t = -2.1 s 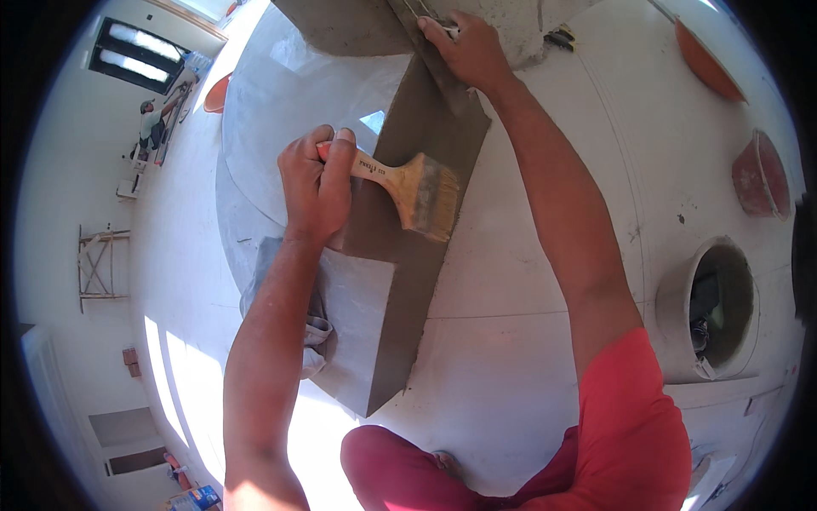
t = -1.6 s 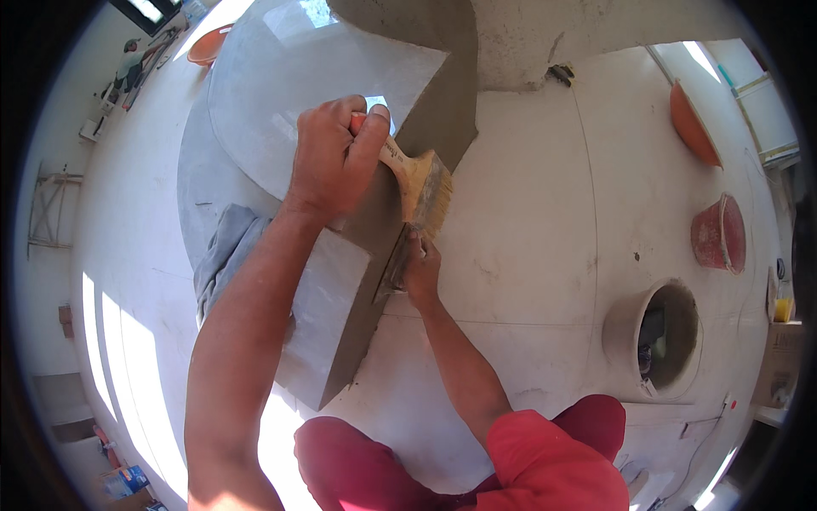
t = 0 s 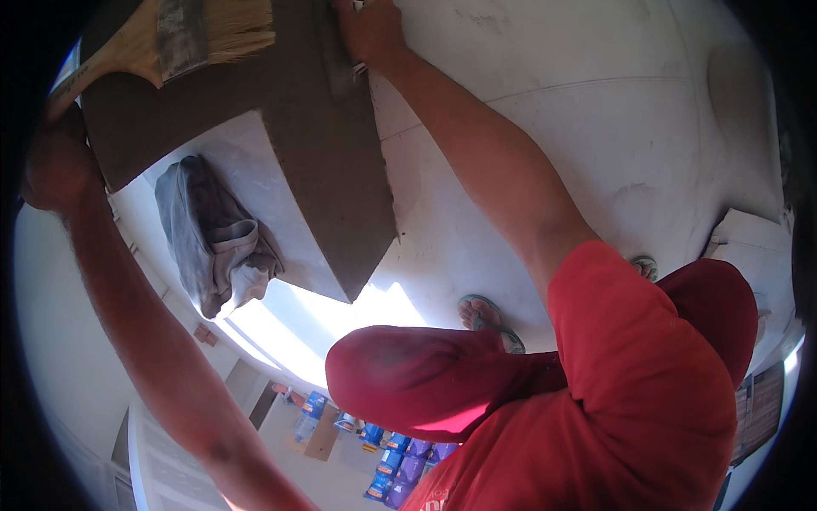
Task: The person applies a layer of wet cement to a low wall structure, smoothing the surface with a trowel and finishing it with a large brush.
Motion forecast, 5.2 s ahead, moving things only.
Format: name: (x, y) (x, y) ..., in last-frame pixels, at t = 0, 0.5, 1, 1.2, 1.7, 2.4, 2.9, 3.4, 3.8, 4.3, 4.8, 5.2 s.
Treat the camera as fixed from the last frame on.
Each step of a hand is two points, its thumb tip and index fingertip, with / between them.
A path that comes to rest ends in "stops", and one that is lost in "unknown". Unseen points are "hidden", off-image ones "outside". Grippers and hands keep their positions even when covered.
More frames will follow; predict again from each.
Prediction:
wide wooden paintbrush: hidden hidden hidden (154, 212) (374, 286) (309, 423) (345, 428) (336, 406) (337, 407) (346, 404) stops
metal finishing trowel: (340, 32) (340, 36) (385, 181) (470, 150) (473, 182) (391, 256) (383, 248) (385, 268) (384, 268) (384, 276) (379, 242) (373, 242)
right hand: (331, 13)/(351, 24) (335, 19)/(355, 33) (391, 177)/(404, 175) (478, 139)/(476, 151) (487, 171)/(485, 185) (388, 243)/(394, 244) (384, 244)/(389, 250) (382, 259)/(391, 257) (383, 259)/(392, 260) (382, 262)/(391, 260) (378, 239)/(386, 233) (374, 237)/(383, 233)

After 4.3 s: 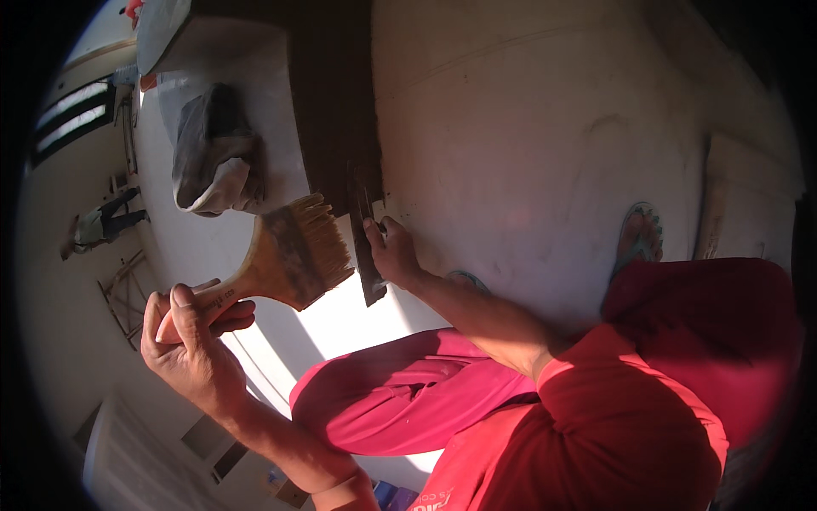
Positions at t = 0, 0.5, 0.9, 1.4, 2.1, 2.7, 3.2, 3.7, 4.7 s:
wide wooden paintbrush: (266, 266) (276, 262) (273, 268) (264, 273) (255, 272) (267, 256) (347, 51) (284, 69) (261, 107)
metal finishing trowel: (366, 233) (366, 194) (361, 194) (349, 184) (347, 220) (350, 163) (377, 161) (366, 111) (359, 126)
left hand: (176, 281)/(202, 295) (174, 284)/(200, 297) (177, 284)/(206, 296) (170, 288)/(199, 299) (163, 297)/(189, 308) (169, 271)/(198, 290) (318, 29)/(310, 57) (227, 77)/(230, 108) (176, 128)/(197, 158)
right hand: (366, 210)/(377, 221) (366, 185)/(376, 192) (362, 183)/(373, 192) (355, 174)/(369, 186) (345, 206)/(360, 217) (350, 150)/(365, 158) (373, 143)/(385, 159) (367, 100)/(378, 113) (360, 115)/(372, 126)

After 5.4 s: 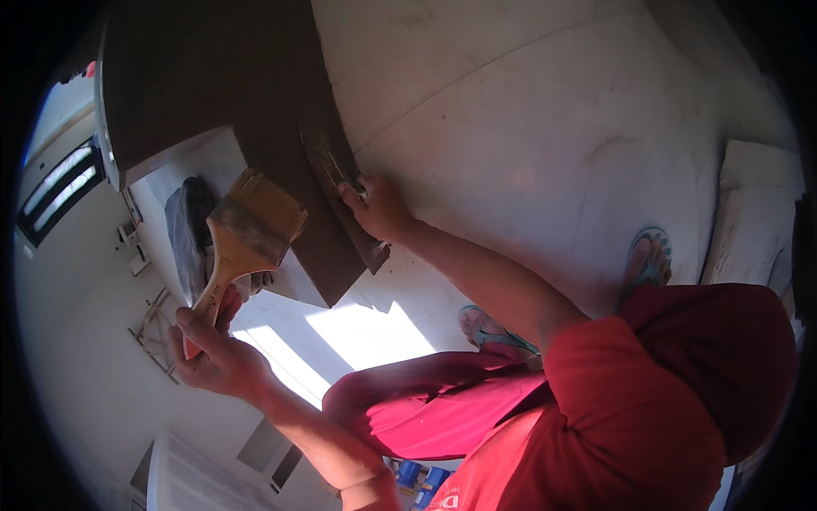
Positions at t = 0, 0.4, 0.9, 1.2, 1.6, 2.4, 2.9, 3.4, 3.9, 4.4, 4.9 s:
wide wooden paintbrush: (240, 243) (243, 239) (251, 236) (247, 249) (245, 250) (246, 240) (254, 228) (214, 181) hidden hidden hidden
metal finishing trowel: (342, 192) (344, 196) (341, 180) (320, 122) (320, 128) (328, 147) (329, 143) (349, 213) (359, 187) (214, 101) (335, 111)
left hand: (181, 305)/(209, 311) (179, 305)/(208, 312) (185, 295)/(210, 304) (186, 309)/(209, 315) (186, 312)/(207, 313) (184, 301)/(205, 308) (186, 284)/(212, 300) (157, 249)/(187, 268) unknown
right hand: (341, 185)/(356, 186) (341, 191)/(357, 194) (340, 167)/(356, 169) (315, 111)/(334, 130) (314, 115)/(332, 133) (323, 130)/(344, 146) (327, 122)/(347, 138) (349, 210)/(367, 209) (335, 140)/(358, 152) (290, 144)/(319, 156) (322, 61)/(355, 80)

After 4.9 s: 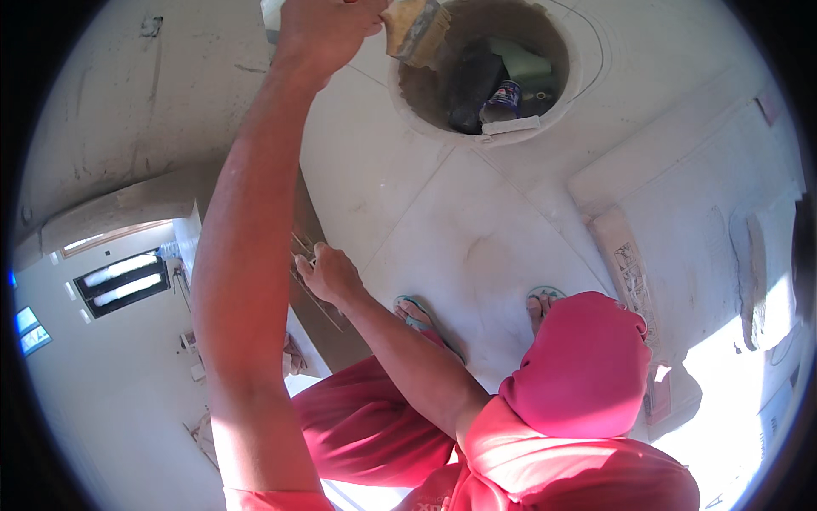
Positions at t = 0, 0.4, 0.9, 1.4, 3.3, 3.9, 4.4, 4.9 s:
wide wooden paintbrush: (408, 26) (438, 45) (401, 81) (279, 226) hidden (201, 208) (223, 200) (251, 201)
metal finishing trowel: (310, 275) (340, 267) (368, 217) (369, 214) (332, 284) (309, 266) (321, 282) (313, 257)
left hand: outside/(374, 5) (401, 6)/(389, 19) (319, 40)/(319, 60) (261, 213)/(261, 221) unknown
right hand: (299, 257)/(318, 258) (312, 237)/(332, 235) (356, 207)/(378, 207) (366, 208)/(384, 224) (330, 277)/(346, 279) (309, 262)/(324, 268) (320, 279)/(335, 281) (310, 251)/(326, 252)

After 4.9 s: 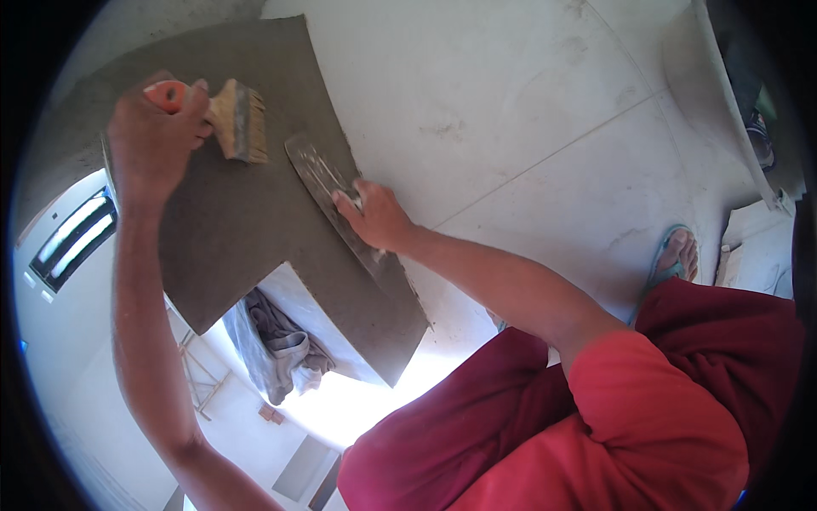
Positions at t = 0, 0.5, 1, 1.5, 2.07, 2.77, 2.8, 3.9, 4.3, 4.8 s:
wide wooden paintbrush: (223, 115) (154, 102) (154, 93) (151, 103) (134, 111) (131, 124) (130, 126) (124, 128) (124, 138) (131, 104)
metal finishing trowel: (337, 204) (326, 209) (336, 193) (313, 217) (308, 134) (307, 110) (306, 103) (289, 95) (291, 123) (334, 156)
left hand: (198, 89)/(186, 107) (112, 115)/(109, 123) (107, 112)/(106, 118) (101, 125)/(103, 132) (81, 143)/(88, 144) (74, 160)/(85, 161) (74, 163)/(85, 163) (67, 173)/(82, 167) (67, 182)/(82, 173) (71, 160)/(82, 149)
right hand: (334, 197)/(355, 192) (332, 210)/(354, 210) (329, 186)/(352, 191) (317, 206)/(340, 206) (304, 125)/(329, 136) (298, 91)/(322, 101) (297, 86)/(322, 101) (277, 83)/(303, 88) (285, 110)/(312, 115) (330, 153)/(352, 161)

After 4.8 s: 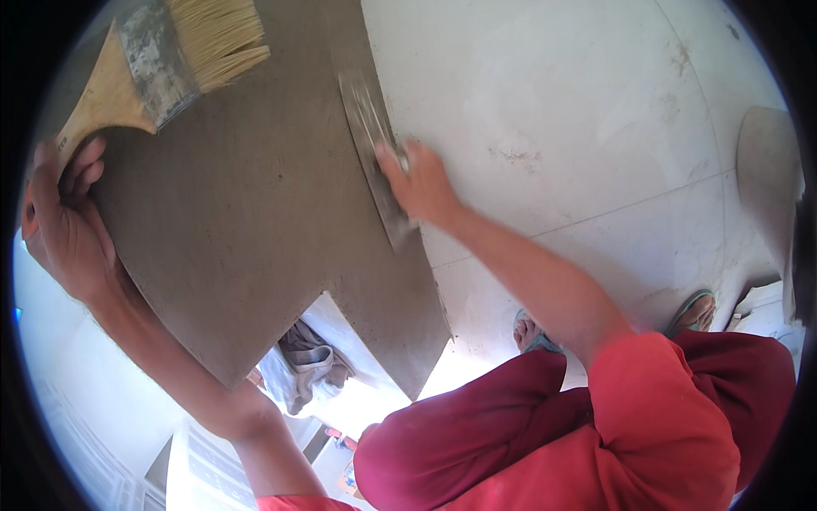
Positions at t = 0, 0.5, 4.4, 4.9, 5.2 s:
wide wooden paintbrush: (128, 83) (146, 72) hidden hidden hidden
metal finishing trowel: (379, 156) (310, 118) (413, 298) (418, 291) (403, 248)
left hand: (51, 167)/(65, 147) (57, 131)/(70, 121) unknown
right hand: (378, 154)/(396, 161) (305, 114)/(341, 103) (415, 298)/(428, 294) (421, 288)/(434, 285) (410, 239)/(426, 243)

